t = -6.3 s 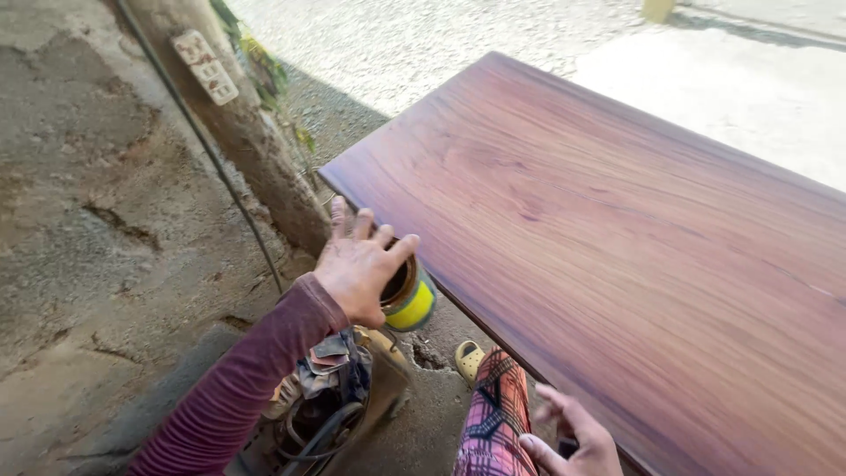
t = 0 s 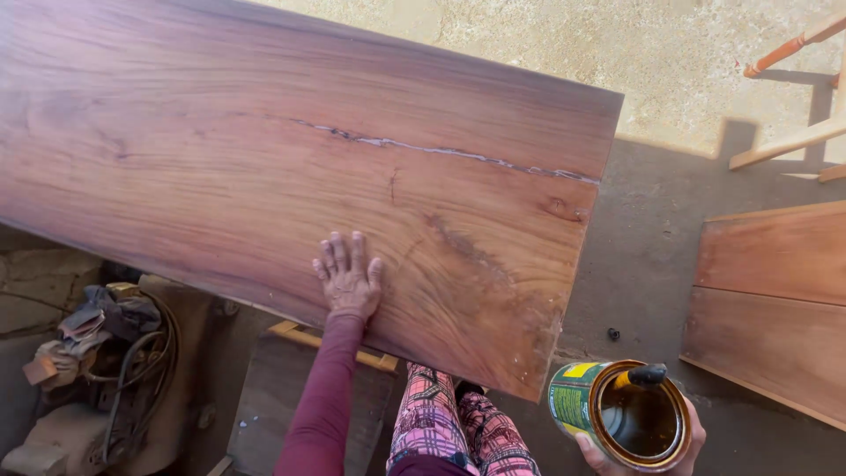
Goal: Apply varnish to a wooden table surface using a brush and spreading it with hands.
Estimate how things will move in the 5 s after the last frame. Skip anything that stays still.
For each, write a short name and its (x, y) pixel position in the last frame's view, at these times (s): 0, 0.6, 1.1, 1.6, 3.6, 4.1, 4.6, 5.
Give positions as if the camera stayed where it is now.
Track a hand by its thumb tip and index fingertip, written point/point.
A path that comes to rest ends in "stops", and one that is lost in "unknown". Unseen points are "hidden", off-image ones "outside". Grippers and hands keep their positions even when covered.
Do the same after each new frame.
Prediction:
green and yellow varnish can: (619, 413) (601, 417) (575, 366) (577, 296) hidden hidden (678, 51) (626, 103)
paintbrush with black and yellow handle: (634, 378) (608, 376) (580, 322) (566, 264) hidden hidden (658, 18) (597, 88)
left hand: (388, 264)/(365, 236) (484, 342)/(482, 306) (476, 347)/(468, 310) (408, 274)/(373, 256) (482, 178)/(451, 157) (456, 145)/(428, 130) (628, 168)/(592, 152) (560, 368)/(521, 380)
right hand: (581, 442)/(672, 395) (569, 446)/(649, 396) (553, 395)/(618, 335) (570, 336)/(604, 254) unknown

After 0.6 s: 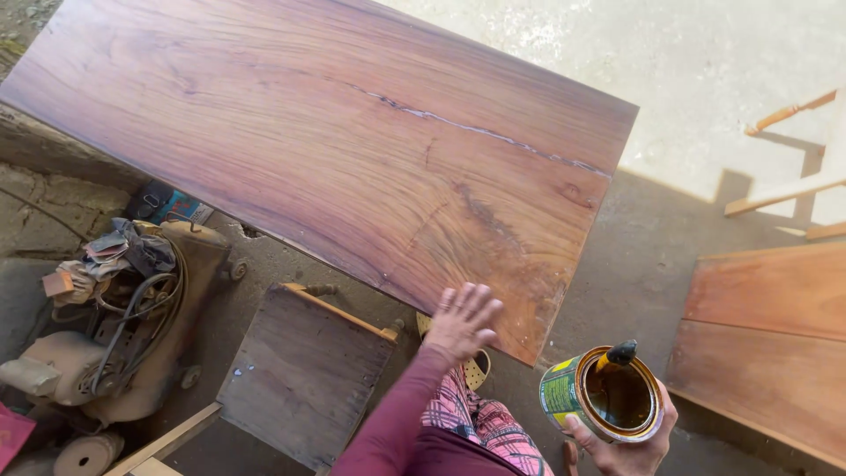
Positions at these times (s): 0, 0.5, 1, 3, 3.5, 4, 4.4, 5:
green and yellow varnish can: (601, 394) (583, 345) (591, 288) hidden hidden (700, 100) (650, 136) (631, 192)
paintbrush with black and yellow handle: (612, 358) (593, 307) (584, 259) hidden hidden (687, 70) (628, 120) (612, 185)
left hand: (492, 333)/(495, 299) (485, 334)/(482, 300) (434, 257)/(405, 235) (512, 186)/(487, 164) (493, 155)/(469, 138) (643, 198)/(613, 180) (560, 368)/(523, 372) (542, 388)/(525, 389)
right hand: (568, 418)/(647, 379) (559, 370)/(626, 320) (580, 322)/(620, 255) unknown

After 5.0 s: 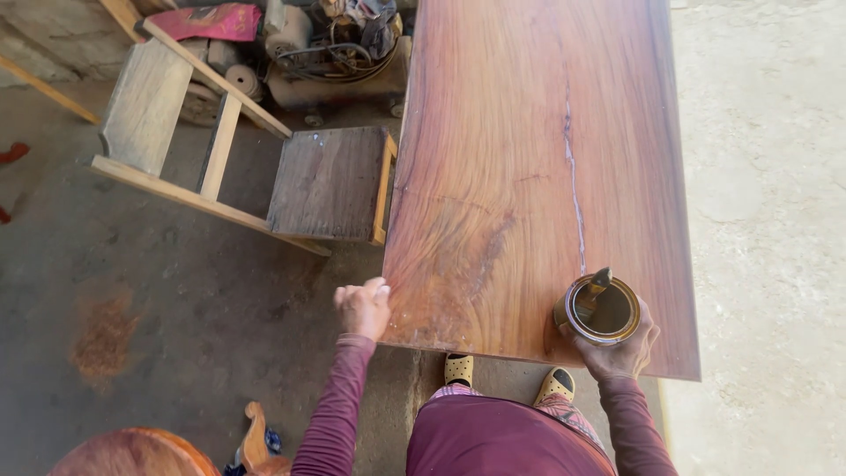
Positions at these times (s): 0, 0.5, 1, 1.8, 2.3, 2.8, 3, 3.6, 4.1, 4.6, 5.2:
green and yellow varnish can: (598, 309) (581, 303) (584, 296) (582, 301) (583, 301) (583, 294) (582, 294) (584, 292) (595, 299) stops
paintbrush with black and yellow handle: (595, 288) (580, 282) (588, 283) (603, 266) (619, 265) (597, 250) (593, 248) (537, 254) (455, 196) (411, 292) (390, 196)
left hand: (387, 290)/(382, 278) (558, 284)/(547, 249) (585, 299)/(588, 279) (622, 277)/(605, 268) (640, 269)/(625, 263) (621, 240)/(603, 245) (611, 229)/(594, 237) (543, 230)/(528, 239) (454, 204)/(453, 191) (411, 306)/(411, 296) (388, 212)/(392, 203)
right hand: (563, 330)/(632, 298) (550, 322)/(622, 295) (544, 311)/(614, 278) (543, 307)/(609, 272) (546, 307)/(611, 272) (547, 307)/(614, 273) (547, 307)/(615, 273) (551, 308)/(618, 277) (565, 313)/(619, 284) (559, 311)/(624, 290) (567, 312)/(630, 294)

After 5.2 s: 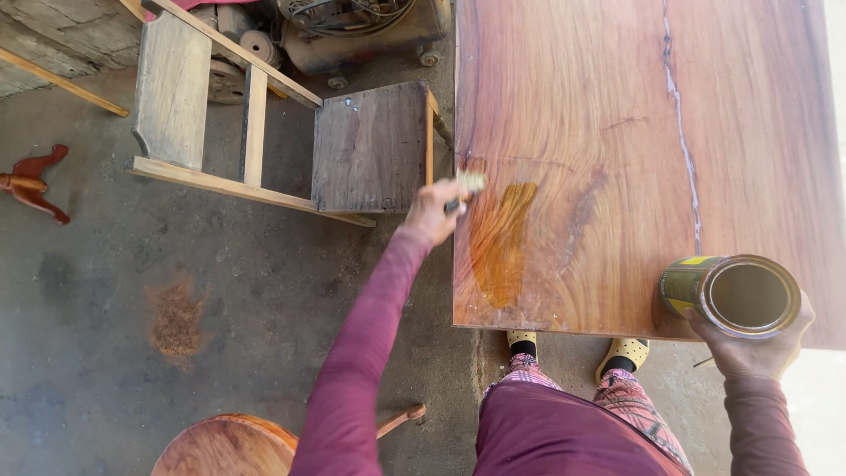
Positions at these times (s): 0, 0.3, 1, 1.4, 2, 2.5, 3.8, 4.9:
paintbrush with black and yellow handle: (463, 192) (449, 323) (456, 282) (476, 267) (483, 306) (514, 209) (504, 343) (476, 195)
left hand: (461, 210)/(465, 199) (444, 332)/(446, 320) (454, 301)/(458, 292) (472, 264)/(476, 267) (480, 327)/(484, 315) (511, 223)/(514, 219) (498, 347)/(502, 340) (475, 196)/(476, 187)
right hand: (689, 315)/(780, 292) (685, 318)/(776, 294) (694, 318)/(749, 295) (694, 313)/(740, 293) (687, 308)/(779, 291) (690, 300)/(784, 284) (690, 296)/(779, 278) (686, 299)/(781, 277)

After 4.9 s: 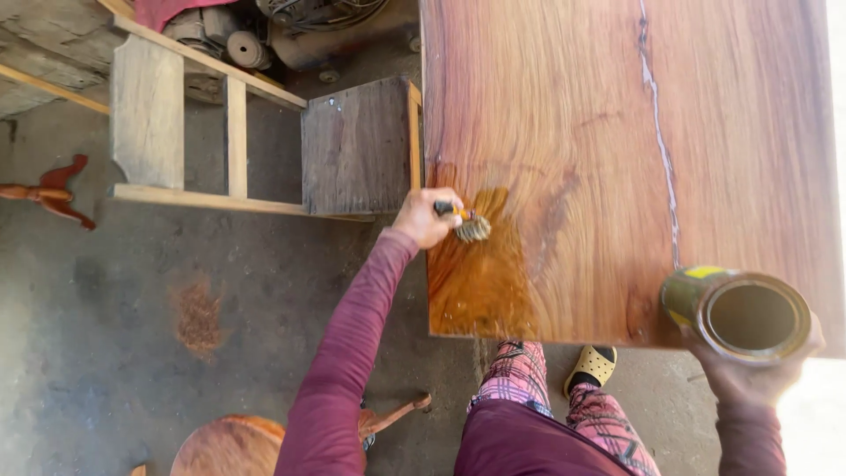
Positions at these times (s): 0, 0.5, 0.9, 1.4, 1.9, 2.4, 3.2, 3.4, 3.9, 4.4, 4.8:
green and yellow varnish can: (735, 312) (725, 311) (718, 309) (710, 308) (725, 300) (730, 303) (727, 306) (720, 307) (732, 320) (727, 324) (735, 325)
paintbrush with black and yellow handle: (461, 219) (437, 29) (436, 193) (430, 51) (462, 198) (476, 104) (493, 111) (512, 227) (516, 211) (527, 361) (524, 282)
left hand: (460, 220)/(460, 211) (439, 45)/(439, 30) (429, 205)/(436, 198) (428, 70)/(430, 57) (458, 199)/(463, 197) (476, 123)/(480, 114) (496, 129)/(496, 115) (511, 247)/(517, 233) (519, 239)/(522, 230) (527, 368)/(531, 355) (523, 297)/(525, 289)

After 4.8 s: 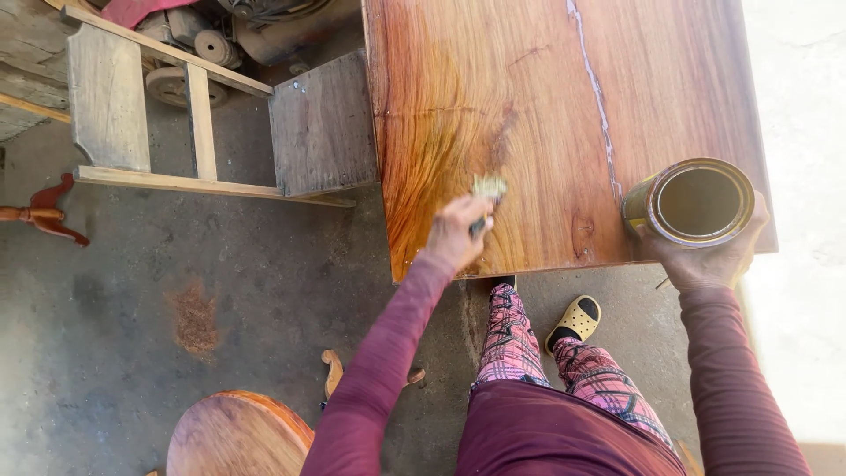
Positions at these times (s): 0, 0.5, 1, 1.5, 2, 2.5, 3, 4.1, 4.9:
green and yellow varnish can: (689, 205) (689, 203) (687, 201) (691, 198) (689, 199) (693, 202) (693, 206) (621, 153) (633, 152)
paintbrush with black and yellow handle: (485, 206) (519, 272) (386, 285) (514, 287) (424, 286) (466, 283) (475, 275) (524, 222) (450, 177)
left hand: (486, 222)/(487, 213) (521, 287)/(519, 273) (402, 291)/(395, 286) (516, 297)/(513, 289) (437, 295)/(430, 289) (467, 291)/(463, 285) (470, 279)/(472, 268) (512, 228)/(521, 216) (448, 178)/(450, 167)
right hand: (641, 223)/(735, 193) (639, 225)/(730, 194) (639, 224)/(731, 188) (650, 222)/(727, 191) (640, 221)/(732, 186) (648, 222)/(742, 188) (644, 226)/(742, 195) (632, 347)/(663, 363) (598, 202)/(698, 182)

